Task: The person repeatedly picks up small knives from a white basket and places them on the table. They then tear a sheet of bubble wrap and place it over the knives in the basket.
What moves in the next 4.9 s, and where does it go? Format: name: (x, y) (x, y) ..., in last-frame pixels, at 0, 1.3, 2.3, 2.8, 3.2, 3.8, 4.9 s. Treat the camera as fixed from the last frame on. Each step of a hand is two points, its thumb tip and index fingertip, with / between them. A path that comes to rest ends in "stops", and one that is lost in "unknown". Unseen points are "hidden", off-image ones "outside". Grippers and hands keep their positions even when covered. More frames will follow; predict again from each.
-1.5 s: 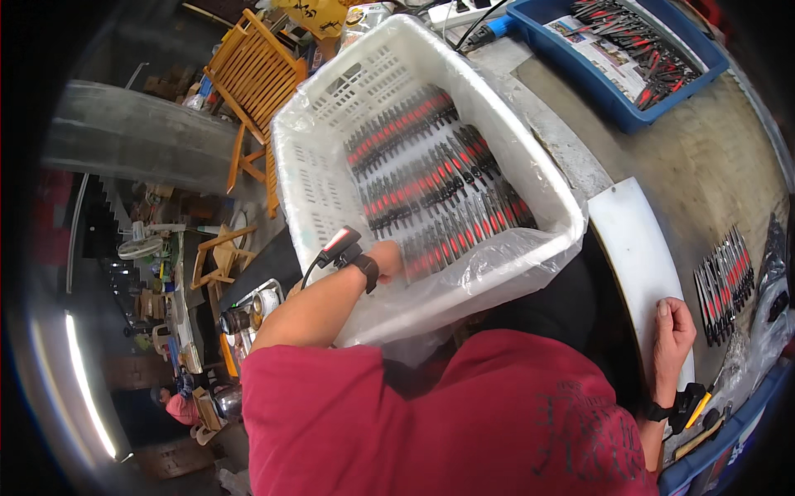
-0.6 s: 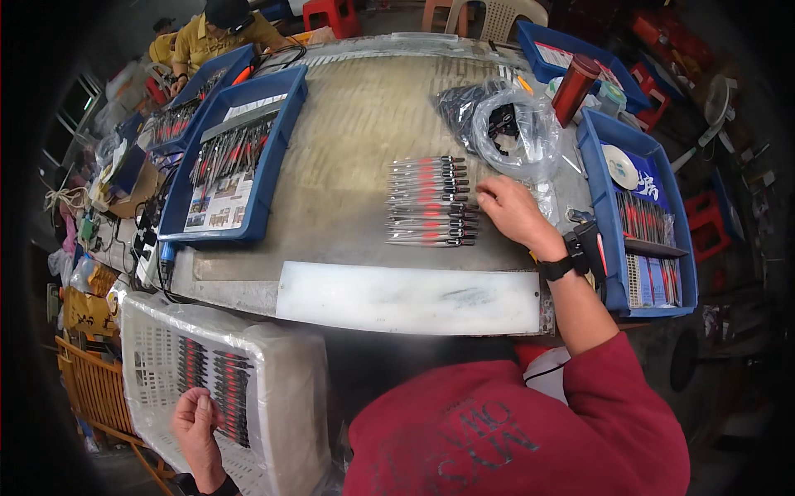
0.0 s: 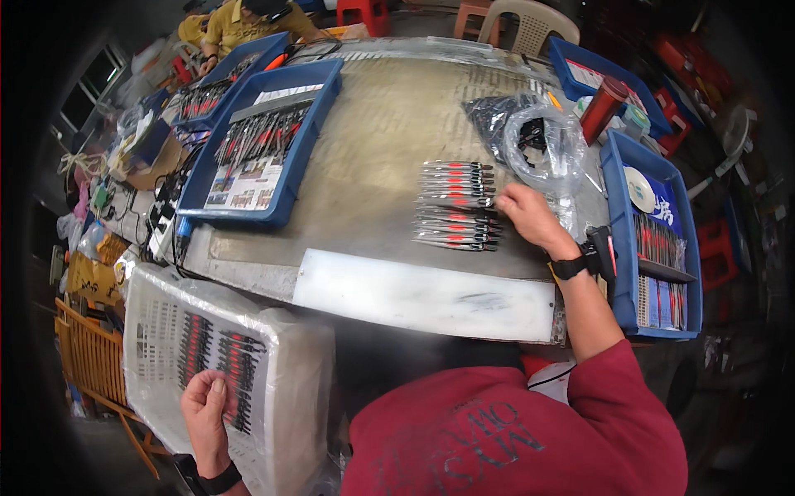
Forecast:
small knife with red and black handle: (456, 210) (240, 408) (287, 441) (293, 441) (290, 441) hidden hidden
left hand: (221, 381)/(225, 379) (236, 406)/(236, 417) (293, 451)/(293, 451) (293, 453)/(295, 452) (277, 440)/(281, 444) (207, 366)/(211, 364) (230, 374)/(235, 372)
right hand: (499, 200)/(504, 203) (425, 291)/(431, 291) (420, 294)/(428, 295) (421, 294)/(428, 294) (421, 294)/(428, 294) (445, 282)/(449, 280) (491, 218)/(496, 216)

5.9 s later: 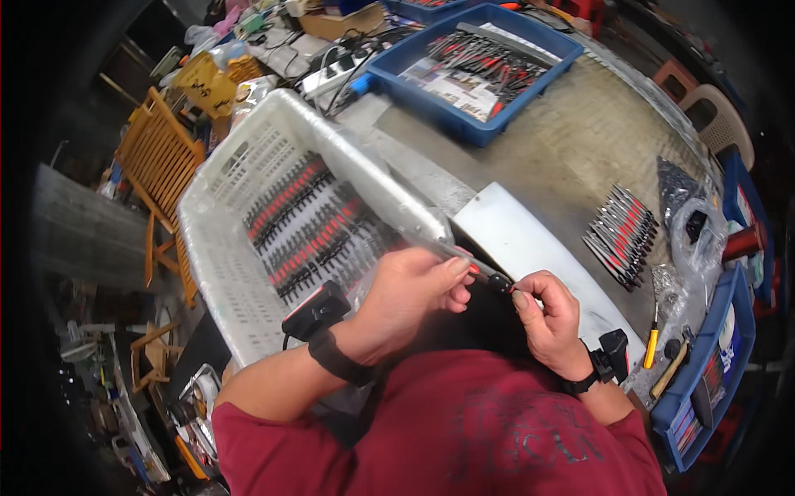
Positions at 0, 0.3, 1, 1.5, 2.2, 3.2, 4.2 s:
small knife with red and black handle: (472, 268) (325, 216) (303, 321) (309, 336) stops
left hand: (463, 259)/(473, 268) (324, 216)/(329, 222) (301, 315)/(297, 320) (307, 338)/(306, 336) (286, 309)/(287, 308) (287, 314)/(288, 314) (291, 311)/(290, 315)
right hand: (518, 293)/(521, 288) (563, 275)/(560, 271) (558, 289)/(557, 289) stops

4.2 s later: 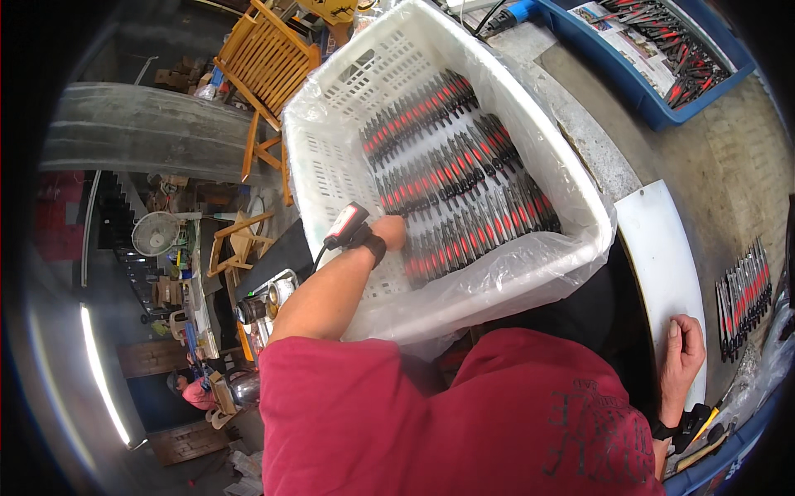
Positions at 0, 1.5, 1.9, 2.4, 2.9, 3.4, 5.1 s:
left hand: (396, 236)/(393, 238) (400, 232)/(401, 232) (403, 233)/(402, 233) (400, 234)/(399, 233) (398, 235)/(398, 234) (398, 238)/(398, 235) (644, 327)/(644, 305)
right hand: (678, 325)/(675, 323) (677, 324)/(675, 323) (678, 324)/(675, 322) (678, 323)/(675, 323) (678, 324)/(675, 322) (678, 324)/(675, 322) (663, 338)/(660, 342)

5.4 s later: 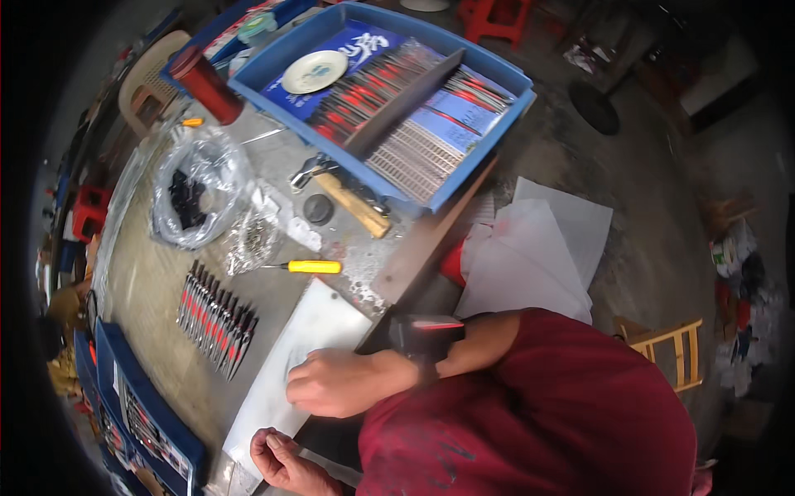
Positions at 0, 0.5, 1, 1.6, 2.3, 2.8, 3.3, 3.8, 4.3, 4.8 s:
translucent white foam wrap sheet: (482, 211) (482, 211) (482, 211) (489, 199) (498, 183) (512, 176) (533, 182) (385, 183) (351, 198) (220, 279)
left hand: (269, 438)/(267, 430) (295, 403)/(293, 399) (297, 398)/(295, 396) (301, 393)/(298, 393) (294, 394)/(289, 392) (289, 392)/(282, 386) (431, 347)/(414, 316) (351, 304)/(355, 287) (312, 305)/(316, 291) (206, 386)/(198, 361)
right hand: (305, 408)/(311, 400) (425, 275)/(426, 274) (447, 228)/(442, 224) (461, 220)/(454, 222) (489, 195)/(487, 188) (534, 182)/(533, 170) (532, 241)/(531, 197) (536, 179)/(543, 145) (488, 182)/(485, 188) (385, 168)/(370, 171)

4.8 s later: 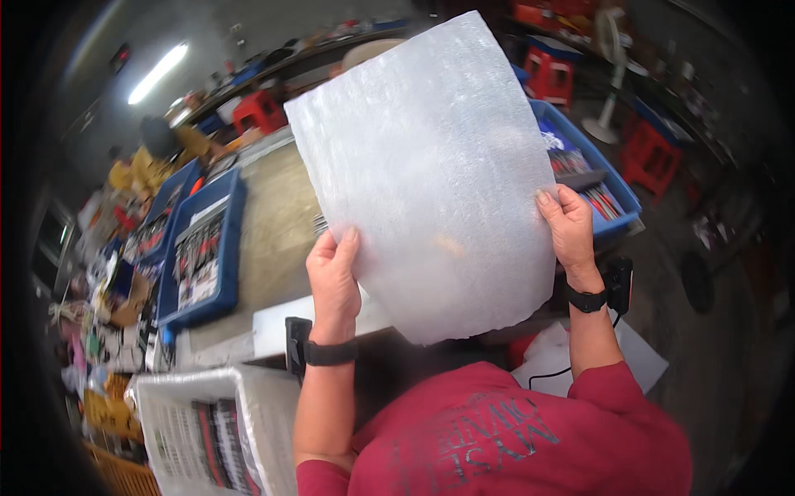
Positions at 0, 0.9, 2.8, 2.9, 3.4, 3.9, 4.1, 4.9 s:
translucent white foam wrap sheet: (432, 184) (184, 385) (259, 454) (253, 454) (244, 450) (251, 448) (255, 446) (262, 440)
left hand: (352, 231)/(357, 219) (146, 431)/(148, 426) (266, 488)/(263, 489) (267, 483)/(259, 482) (268, 428)/(247, 423) (263, 424)/(241, 421) (244, 433)/(226, 434) (228, 457)/(222, 466)
right hand: (541, 194)/(532, 194) (290, 272)/(283, 253) (316, 270)/(312, 263) (317, 272)/(313, 265) (324, 279)/(321, 274) (329, 288)/(326, 283) (331, 290)/(327, 286) (336, 288)/(333, 285)

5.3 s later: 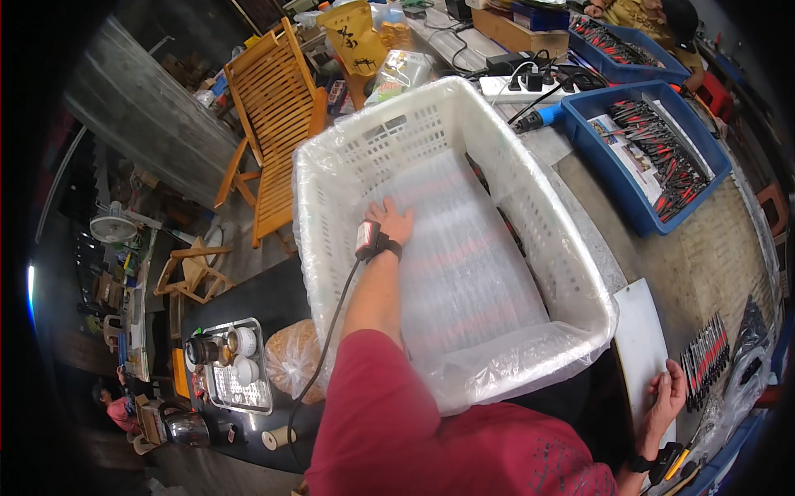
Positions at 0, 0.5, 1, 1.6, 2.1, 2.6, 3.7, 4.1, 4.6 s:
left hand: (408, 211)/(384, 200) (413, 204)/(390, 190) (477, 223)/(466, 200) (483, 220)/(469, 197) (483, 218)/(468, 196) (514, 251)/(503, 223) (511, 267)/(502, 239) (509, 248)/(505, 220) (457, 302)/(446, 287)

